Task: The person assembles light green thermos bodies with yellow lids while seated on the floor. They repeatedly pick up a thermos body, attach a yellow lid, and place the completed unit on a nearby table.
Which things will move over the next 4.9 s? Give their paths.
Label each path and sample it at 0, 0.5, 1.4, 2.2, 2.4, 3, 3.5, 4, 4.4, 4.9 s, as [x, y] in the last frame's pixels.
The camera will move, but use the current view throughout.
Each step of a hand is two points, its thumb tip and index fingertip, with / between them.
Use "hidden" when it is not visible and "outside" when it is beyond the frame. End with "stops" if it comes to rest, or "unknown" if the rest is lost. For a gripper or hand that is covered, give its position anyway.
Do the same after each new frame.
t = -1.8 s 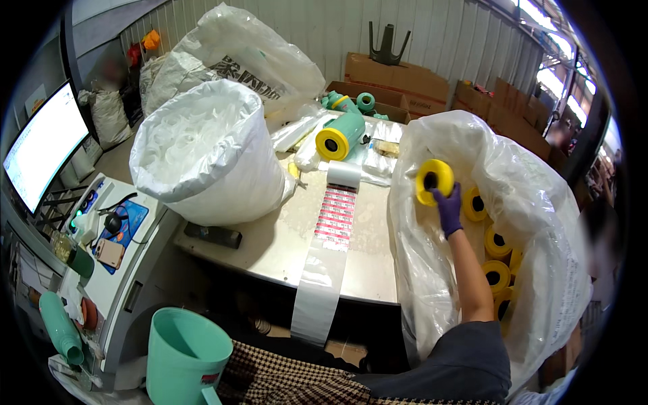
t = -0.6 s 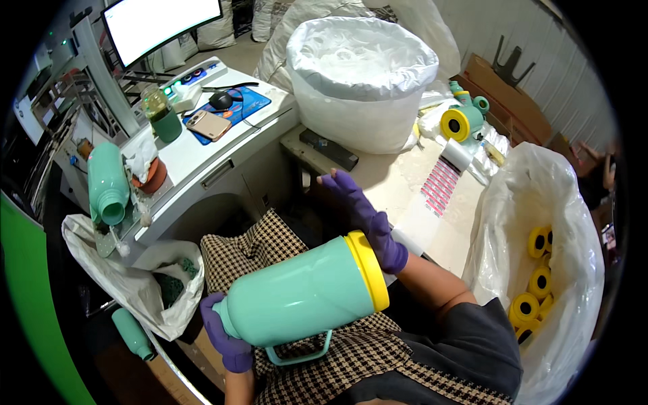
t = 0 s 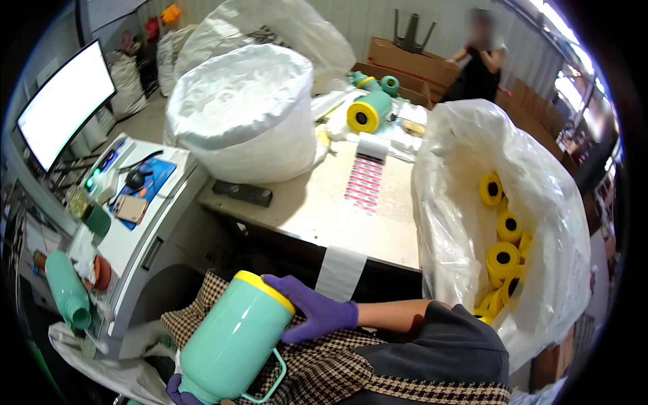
light green thermos body: [233, 342] [261, 253] [279, 241] [362, 173] [393, 84] [408, 76] hidden hidden hidden hidden
yellow round lid: [264, 289] [307, 326] [294, 324] [346, 226] [384, 117] [426, 80] hidden hidden hidden hidden
left hand: [198, 390]/[177, 373] [171, 354]/[168, 342] [187, 355]/[180, 342] [191, 354]/[182, 341] [191, 354]/[184, 340] [182, 344]/[182, 336] outside outside [146, 365]/[144, 368] [155, 392]/[155, 396]
right hand: [284, 338]/[266, 281] [313, 276]/[281, 281] [321, 272]/[285, 278] [373, 215]/[341, 209] [368, 126]/[377, 110] [259, 221]/[248, 212] [257, 361]/[240, 357] [249, 345]/[238, 344] [245, 348]/[233, 345] [242, 359]/[233, 357]

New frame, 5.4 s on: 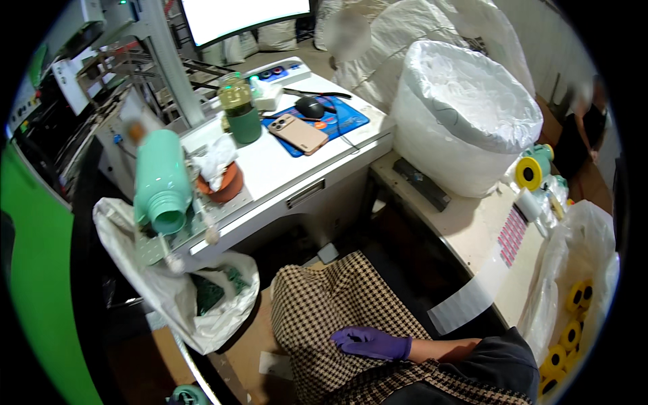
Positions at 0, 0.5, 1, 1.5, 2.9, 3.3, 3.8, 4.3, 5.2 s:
light green thermos body: [188, 397] [180, 391] hidden hidden outside outside [329, 401] [299, 397] [267, 393]
left hand: outside/[177, 397] [181, 381]/[146, 371] [311, 355]/[277, 338] [351, 366]/[323, 337] [297, 384]/[262, 381] [313, 388]/[278, 381] [319, 372]/[302, 370] [304, 369]/[284, 367] [323, 366]/[286, 349]
right hand: [343, 348]/[328, 338] [345, 354]/[330, 345] [310, 390]/[292, 361] [311, 363]/[310, 349] [484, 305]/[479, 296] [295, 348]/[268, 347] [462, 97]/[462, 79] [468, 118]/[470, 112] [315, 378]/[298, 376]

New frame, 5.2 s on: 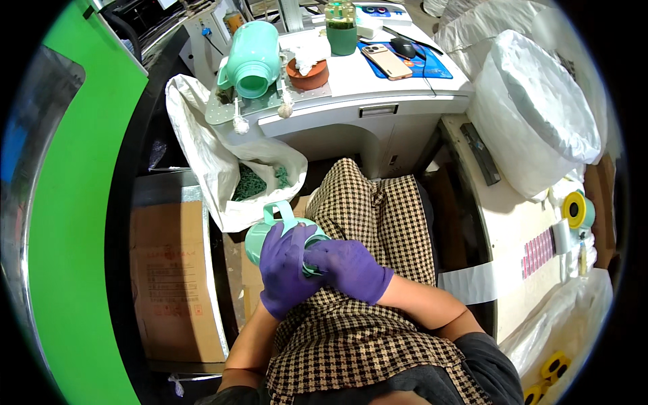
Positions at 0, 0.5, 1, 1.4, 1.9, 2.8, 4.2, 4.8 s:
light green thermos body: [278, 241] [396, 241] [399, 232] [384, 227] [371, 232] [165, 217] [348, 57] hidden
light green thermos body: [253, 57] [253, 57] [253, 57] [253, 57] [253, 57] [257, 58] [404, 259] [428, 282]
small red and white sticker: hidden hidden [521, 261] [515, 242] [394, 203] hidden hidden hidden
left hand: [333, 260]/[309, 225] [337, 260]/[322, 228] [355, 302]/[365, 302] [341, 290]/[375, 305] [346, 289]/[363, 293] [190, 283]/[163, 278] [374, 272]/[384, 216] [393, 274]/[421, 225]
right hand: [319, 272]/[306, 261] [338, 276]/[330, 265] [518, 265]/[525, 264] [518, 249]/[521, 248] [401, 195]/[401, 199] [269, 97]/[263, 91] [390, 329]/[401, 301] [552, 332]/[554, 332]

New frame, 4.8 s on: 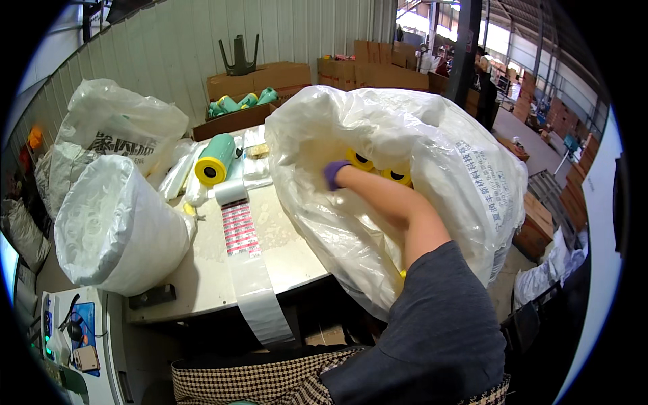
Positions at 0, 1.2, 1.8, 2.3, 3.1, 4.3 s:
light green thermos body: [241, 402] [212, 318] [243, 301] [316, 318] [290, 312] [272, 287]
yellow round lid: hidden hidden [316, 241] [375, 311] [339, 306] [402, 209]
left hand: outside [150, 337]/[138, 321] [192, 318]/[184, 300] [282, 330]/[256, 306] [242, 305]/[262, 291] [219, 306]/[231, 297]
right hand: [328, 184]/[329, 179] [390, 216]/[389, 211] [319, 249]/[327, 220] [371, 325]/[381, 298] [324, 346]/[335, 303] [407, 225]/[420, 194]

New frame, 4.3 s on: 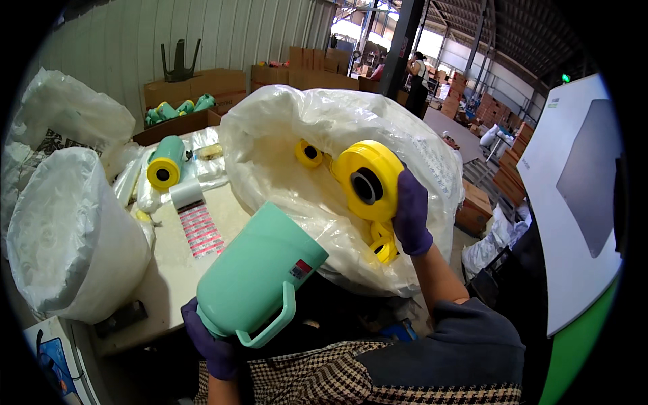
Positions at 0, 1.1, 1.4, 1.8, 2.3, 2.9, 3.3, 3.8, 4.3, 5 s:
light green thermos body: [259, 275] [273, 295] [254, 293] [246, 306] [176, 44] hidden hidden hidden hidden hidden
yellow round lid: [371, 180] [314, 230] [312, 256] [321, 315] [182, 68] hidden hidden hidden hidden hidden
left hand: [202, 312]/[210, 301] [224, 347]/[213, 327] [186, 319]/[189, 308] [186, 336]/[169, 306] [284, 360]/[284, 349] outside outside outside outside outside
right hand: [377, 192]/[384, 166] [328, 249]/[311, 231] [318, 282]/[306, 242] [302, 307]/[290, 279] [166, 118]/[161, 116] outside outside outside [171, 361]/[143, 359] outside

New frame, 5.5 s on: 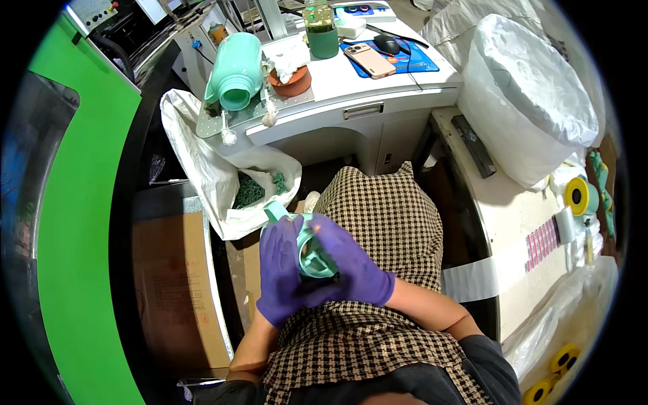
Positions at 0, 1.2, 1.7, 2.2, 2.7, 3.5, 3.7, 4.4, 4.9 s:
light green thermos body: [302, 243] [282, 248] [268, 268] [277, 258] [299, 249] [291, 233] [283, 231] [331, 228] [372, 228]
green plastic scrap: [314, 258] [368, 264] [375, 223] hidden hidden hidden hidden hidden hidden
left hand: [334, 277]/[296, 224] [357, 269]/[365, 242] [321, 274]/[284, 246] [302, 272]/[270, 243] [330, 271]/[307, 238] [328, 252]/[288, 215] [330, 255]/[293, 216] [341, 264]/[335, 237] [348, 294]/[359, 295]
right hand: [309, 297]/[312, 234] [380, 267]/[376, 259] [379, 235]/[379, 209] [453, 128]/[454, 106] [519, 63]/[513, 56] [322, 266]/[312, 258] [318, 267]/[310, 258] [369, 279]/[363, 261] [523, 270]/[532, 267]

